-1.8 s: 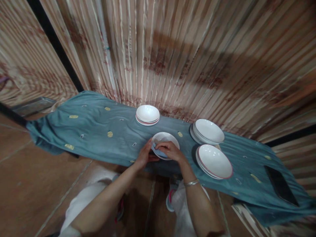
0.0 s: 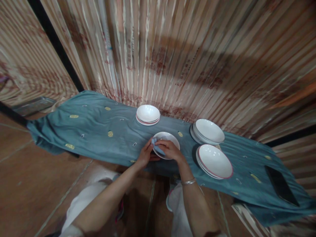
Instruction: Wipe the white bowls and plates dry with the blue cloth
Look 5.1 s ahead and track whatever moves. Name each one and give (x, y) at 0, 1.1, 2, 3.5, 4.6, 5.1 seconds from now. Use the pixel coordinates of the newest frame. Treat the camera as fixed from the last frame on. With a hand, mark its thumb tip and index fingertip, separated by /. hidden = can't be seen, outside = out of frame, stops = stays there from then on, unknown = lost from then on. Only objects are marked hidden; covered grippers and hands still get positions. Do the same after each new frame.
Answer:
light blue cloth: (157, 147) (165, 146) (156, 137) (177, 143) (182, 135) (170, 131)
left hand: (154, 143)/(153, 138) (154, 144)/(153, 137) (155, 143)/(153, 138) (163, 151)/(162, 138) unknown
right hand: (158, 146)/(152, 146) (166, 149)/(165, 151) (156, 143)/(152, 137) (179, 137)/(174, 139) (186, 133)/(183, 132) (171, 135)/(169, 128)

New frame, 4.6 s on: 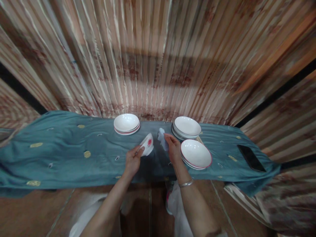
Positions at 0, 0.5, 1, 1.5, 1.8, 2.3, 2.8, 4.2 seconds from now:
light blue cloth: (162, 138) (149, 137) (141, 140) (151, 139) (154, 140) (155, 144) (153, 149) (136, 145)
right hand: (165, 136)/(163, 135) (151, 142)/(148, 134) (144, 144)/(141, 138) (155, 136)/(150, 134) (158, 138)/(154, 136) (156, 145)/(154, 142) (151, 156)/(155, 145) (135, 156)/(131, 147)

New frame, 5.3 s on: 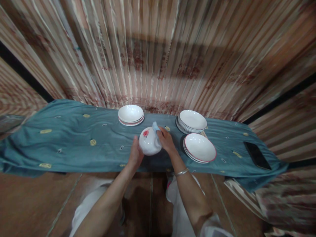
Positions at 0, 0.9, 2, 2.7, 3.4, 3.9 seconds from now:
light blue cloth: (157, 131) (160, 137) (151, 146) (147, 136) (156, 134) (158, 136)
right hand: (158, 131)/(154, 127) (160, 137)/(158, 135) (148, 156)/(150, 144) (146, 141)/(147, 133) (156, 134)/(157, 130) (159, 138)/(157, 133)

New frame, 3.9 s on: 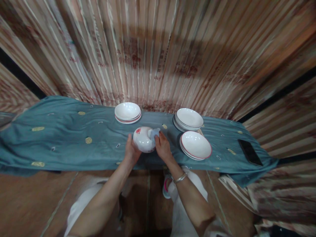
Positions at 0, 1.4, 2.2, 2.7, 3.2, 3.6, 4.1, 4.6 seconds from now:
white bowl with red flower: (144, 140) (143, 140) (144, 140) (148, 138) (149, 138) (150, 139) (149, 142) (147, 142)
light blue cloth: (155, 134) (149, 136) (150, 139) (138, 138) (145, 130) (157, 129) (159, 132) (158, 136)
right hand: (156, 136)/(154, 131) (149, 138)/(149, 132) (151, 143)/(148, 138) (139, 144)/(136, 136) (147, 131)/(146, 125) (159, 126)/(155, 127) (160, 130)/(156, 134) (159, 134)/(156, 134)

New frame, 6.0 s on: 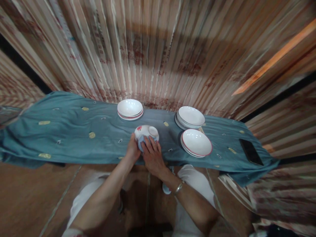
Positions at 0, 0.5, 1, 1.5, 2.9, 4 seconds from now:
white bowl with red flower: (147, 136) (152, 133) (153, 135) (154, 136) (145, 134) (153, 134)
light blue cloth: (143, 143) (143, 134) (152, 127) (162, 127) (154, 144) (164, 140)
right hand: (143, 153)/(140, 143) (144, 142)/(141, 134) (154, 130)/(151, 123) (163, 125)/(158, 126) (154, 144)/(152, 140) (162, 136)/(162, 141)

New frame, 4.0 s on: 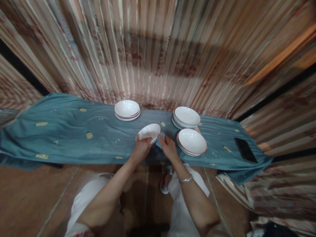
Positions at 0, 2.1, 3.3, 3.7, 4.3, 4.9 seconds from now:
white bowl with red flower: (149, 134) (155, 135) (154, 137) (153, 137) (172, 130) (195, 138)
light blue cloth: (160, 140) (140, 137) (167, 130) (168, 132) (191, 127) (211, 136)
left hand: (155, 143)/(154, 143) (153, 148)/(135, 130) (154, 147)/(143, 130) (153, 148)/(142, 130) (171, 146)/(156, 122) (197, 151)/(185, 131)
right hand: (158, 136)/(158, 141) (147, 141)/(137, 138) (168, 135)/(166, 129) (167, 133)/(164, 134) (189, 129)/(187, 132) (209, 139)/(208, 141)

